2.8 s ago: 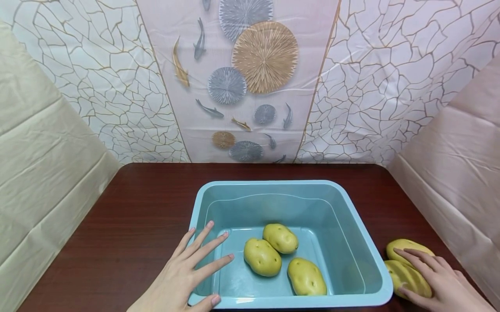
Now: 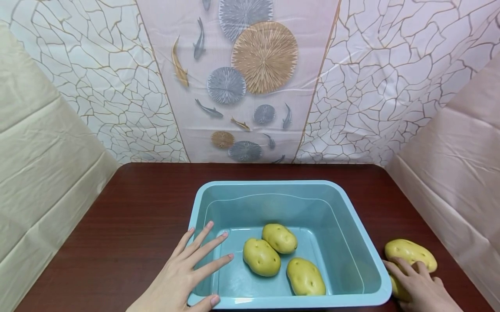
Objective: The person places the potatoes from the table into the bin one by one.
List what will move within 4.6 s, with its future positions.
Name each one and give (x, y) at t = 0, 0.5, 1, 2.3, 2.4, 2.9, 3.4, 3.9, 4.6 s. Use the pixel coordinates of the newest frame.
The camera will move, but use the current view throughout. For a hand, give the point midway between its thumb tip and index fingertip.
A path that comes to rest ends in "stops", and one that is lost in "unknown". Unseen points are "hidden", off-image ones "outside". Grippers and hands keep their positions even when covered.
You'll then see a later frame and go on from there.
yellow potato: (403, 283) (403, 282) (403, 282) (407, 273) (409, 272) (413, 267) (415, 262) (415, 258) (411, 248)
right hand: (390, 283) (391, 283) (392, 284) (404, 274) (406, 273) (410, 266) (410, 263) (409, 258) (406, 248)

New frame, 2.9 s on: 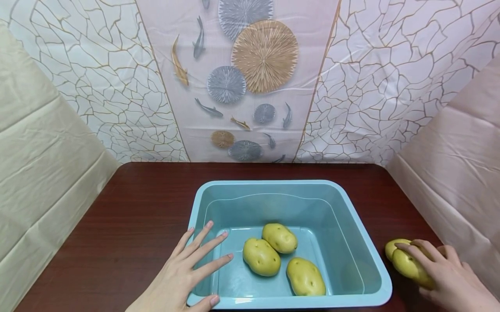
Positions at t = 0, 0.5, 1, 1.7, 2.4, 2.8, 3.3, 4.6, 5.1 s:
yellow potato: (414, 267) (415, 262) (416, 258) (412, 248) (406, 236) (401, 233) (392, 229) (384, 218) (380, 214)
right hand: (410, 266) (411, 263) (409, 258) (407, 248) (401, 238) (386, 234) (379, 226) (383, 224) (379, 219)

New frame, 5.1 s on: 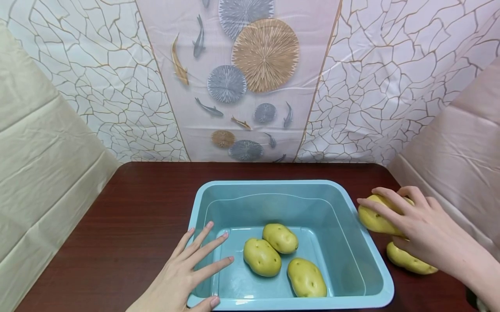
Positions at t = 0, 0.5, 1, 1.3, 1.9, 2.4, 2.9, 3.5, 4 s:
yellow potato: (382, 215) (372, 210) (365, 208) (360, 207) (349, 206) (344, 205) (337, 205) (331, 208) (325, 215)
right hand: (381, 220) (370, 215) (363, 211) (359, 209) (350, 208) (344, 208) (338, 207) (332, 209) (327, 215)

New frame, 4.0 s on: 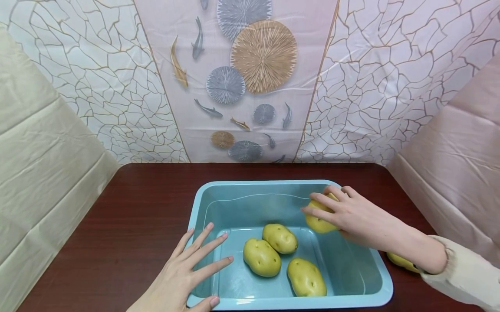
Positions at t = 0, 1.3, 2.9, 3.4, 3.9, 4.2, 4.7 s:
yellow potato: (323, 214) (316, 221) (314, 250) stops
right hand: (325, 214) (317, 224) (322, 222) (327, 221) (331, 221) (334, 221) (342, 219)

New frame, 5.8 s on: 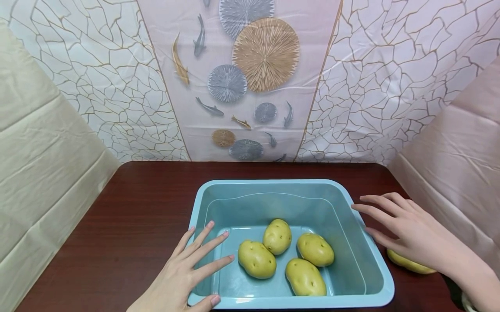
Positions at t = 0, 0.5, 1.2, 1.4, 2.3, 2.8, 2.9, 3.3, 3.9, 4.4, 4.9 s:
right hand: (363, 217) (371, 221) (385, 233) (391, 237) (405, 244) (407, 248) (406, 249) (405, 251) (405, 256) (398, 258) (397, 259)

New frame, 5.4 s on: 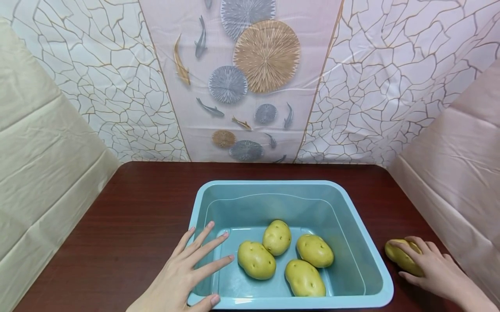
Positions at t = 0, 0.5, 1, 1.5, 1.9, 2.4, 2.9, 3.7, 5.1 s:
yellow potato: (407, 257) (406, 256) (406, 256) (406, 255) (405, 255) (405, 255) (405, 254) (406, 252) (400, 245)
right hand: (397, 257) (395, 256) (393, 255) (393, 255) (393, 254) (393, 255) (394, 254) (395, 252) (391, 244)

